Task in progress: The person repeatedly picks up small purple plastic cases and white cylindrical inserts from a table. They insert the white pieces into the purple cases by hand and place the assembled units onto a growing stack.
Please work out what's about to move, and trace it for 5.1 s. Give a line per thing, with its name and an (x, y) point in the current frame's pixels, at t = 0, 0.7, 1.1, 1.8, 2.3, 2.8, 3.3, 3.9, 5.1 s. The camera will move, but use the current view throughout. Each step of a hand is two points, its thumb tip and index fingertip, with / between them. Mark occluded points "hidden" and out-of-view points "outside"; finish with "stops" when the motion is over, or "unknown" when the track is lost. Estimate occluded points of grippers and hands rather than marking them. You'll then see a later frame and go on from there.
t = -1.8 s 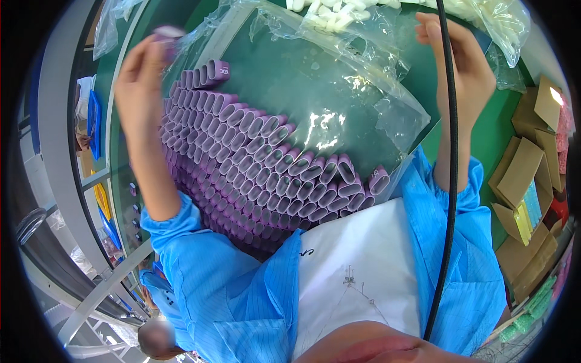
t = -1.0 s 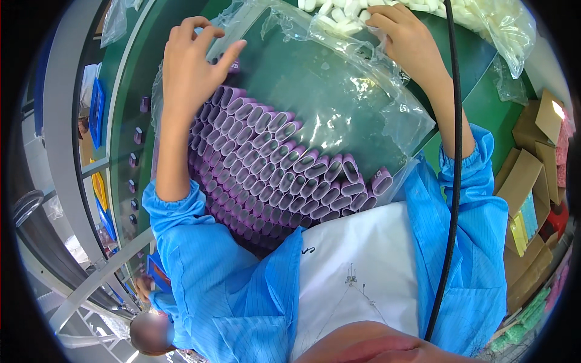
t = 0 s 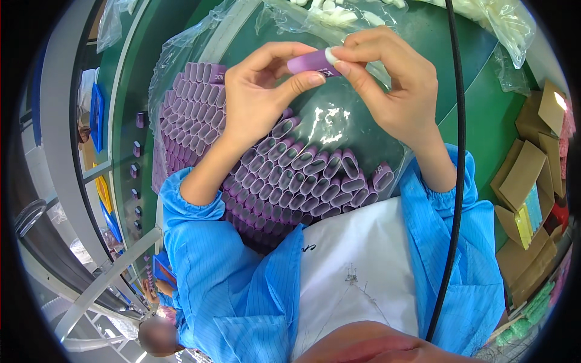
purple plastic case: (313, 64) (313, 69) (318, 77) (137, 89) (123, 172) stops
purple plastic case: (217, 74) (217, 74) (217, 74) (217, 74) (269, 49) (225, 48) (145, 104) stops
purple plastic case: hidden hidden hidden hidden hidden hidden (221, 73) (229, 56) (314, 70)
white plastic insert: (332, 55) (329, 59) (331, 67) (136, 81) (276, 36) hidden hidden hidden hidden
white plastic insert: hidden hidden hidden hidden hidden hidden hidden (415, 9) (324, 63)
left hand: (318, 78)/(312, 48) (317, 83)/(311, 53) (315, 87)/(311, 55) (134, 87)/(135, 83) (249, 49)/(268, 34) (200, 48)/(205, 35) (142, 90)/(134, 86) (229, 66)/(226, 51) (311, 82)/(303, 56)
right hand: (341, 63)/(339, 53) (342, 93)/(338, 70) (341, 95)/(338, 71) (380, 25)/(383, 8) (302, 74)/(292, 44) (358, 42)/(354, 25) (364, 28)/(375, 8) (416, 19)/(419, 12) (340, 77)/(333, 62)

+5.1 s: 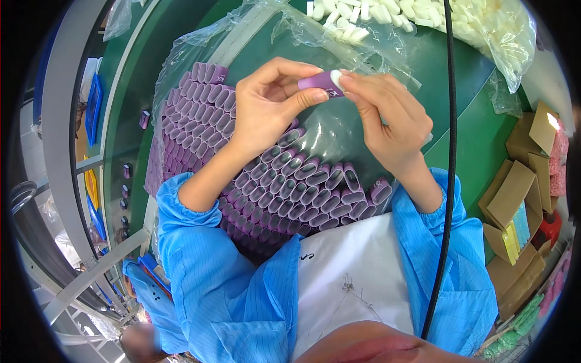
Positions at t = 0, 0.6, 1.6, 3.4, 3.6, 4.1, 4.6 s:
purple plastic case: (320, 85) (322, 89) (148, 86) (141, 120) stops
purple plastic case: (219, 74) (219, 74) (219, 74) (297, 71) (301, 71) (306, 87) (306, 88)
white plastic insert: (338, 79) (341, 90) hidden hidden hidden hidden hidden
white plastic insert: hidden hidden hidden (357, 44) (349, 54) (325, 85) (323, 84)
left hand: (322, 96)/(316, 70) (324, 102)/(317, 72) (146, 81)/(146, 81) (302, 80)/(301, 60) (303, 79)/(303, 60) (314, 102)/(314, 77) (311, 101)/(312, 75)
right hand: (350, 94)/(347, 79) (341, 105)/(348, 88) (386, 54)/(392, 47) (368, 56)/(368, 47) (368, 44)/(367, 35) (339, 90)/(334, 78) (337, 97)/(331, 81)

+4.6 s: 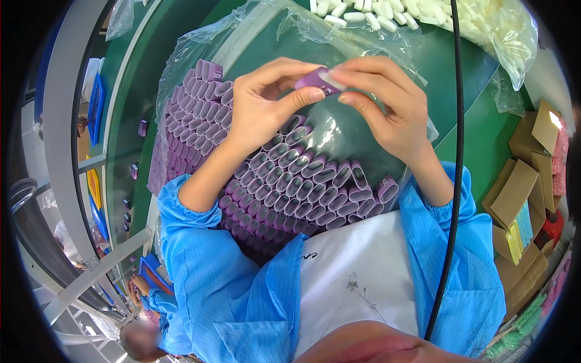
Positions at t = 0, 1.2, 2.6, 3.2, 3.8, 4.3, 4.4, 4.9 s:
purple plastic case: (317, 82) (330, 85) (335, 72) (335, 77) (194, 15) (148, 85) (140, 105) (140, 105)
white plastic insert: (331, 80) (340, 93) (336, 71) (339, 73) (192, 18) hidden hidden hidden
left hand: (319, 97)/(320, 71) (316, 95)/(313, 68) (317, 85)/(310, 53) (319, 91)/(317, 65) (184, 39)/(183, 28) (156, 88)/(150, 81) (173, 108)/(166, 94) (178, 96)/(171, 85)
right hand: (346, 93)/(340, 77) (344, 113)/(346, 101) (337, 96)/(347, 80) (339, 98)/(349, 86) (423, 41)/(427, 30) (408, 28)/(391, 42) (407, 20)/(378, 39) (386, 42)/(378, 33)

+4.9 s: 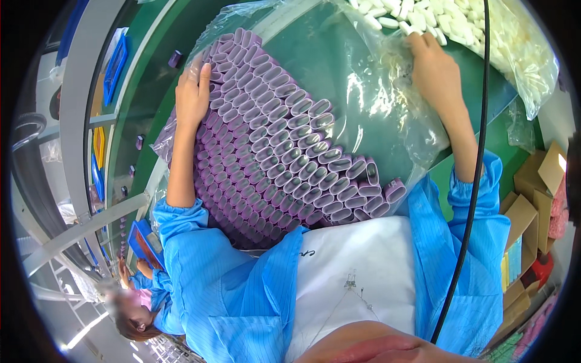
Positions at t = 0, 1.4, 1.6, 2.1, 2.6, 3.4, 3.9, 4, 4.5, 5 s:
purple plastic case: hidden (344, 61) (353, 69) (352, 78) (361, 84) (169, 31) (181, 61) (187, 76) stops
purple plastic case: (321, 121) (321, 121) (321, 121) (321, 121) (321, 121) (321, 121) (321, 121) (321, 121) (358, 73) (372, 84)
white plastic insert: hidden (449, 57) (393, 68) (366, 75) (372, 81) hidden hidden hidden hidden hidden
white plastic insert: hidden hidden hidden hidden hidden hidden (429, 45) (436, 49) (405, 75) (392, 81)
left hand: (207, 66)/(200, 54) (341, 60)/(349, 45) (347, 76)/(352, 55) (351, 90)/(357, 65) (354, 92)/(360, 67) (171, 27)/(169, 25) (230, 30)/(223, 18) (310, 104)/(313, 71) (349, 74)/(355, 64) (357, 84)/(369, 68)
right hand: (416, 54)/(411, 44) (450, 67)/(454, 64) (413, 72)/(416, 60) (375, 88)/(376, 77) (382, 94)/(385, 81) (458, 56)/(463, 45) (429, 46)/(429, 39) (437, 51)/(440, 47) (410, 87)/(412, 75) (393, 96)/(396, 83)

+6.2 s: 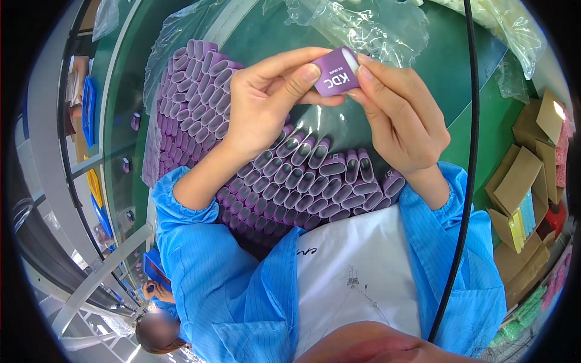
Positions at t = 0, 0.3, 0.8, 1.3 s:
purple plastic case: (336, 73) (254, 14) hidden hidden
white plastic insert: (350, 60) (269, 3) hidden hidden
left hand: (311, 68)/(326, 51) (221, 18)/(232, 4) (137, 74)/(132, 72) (287, 114)/(278, 95)
right hand: (352, 88)/(361, 69) (396, 58)/(403, 33) outside outside

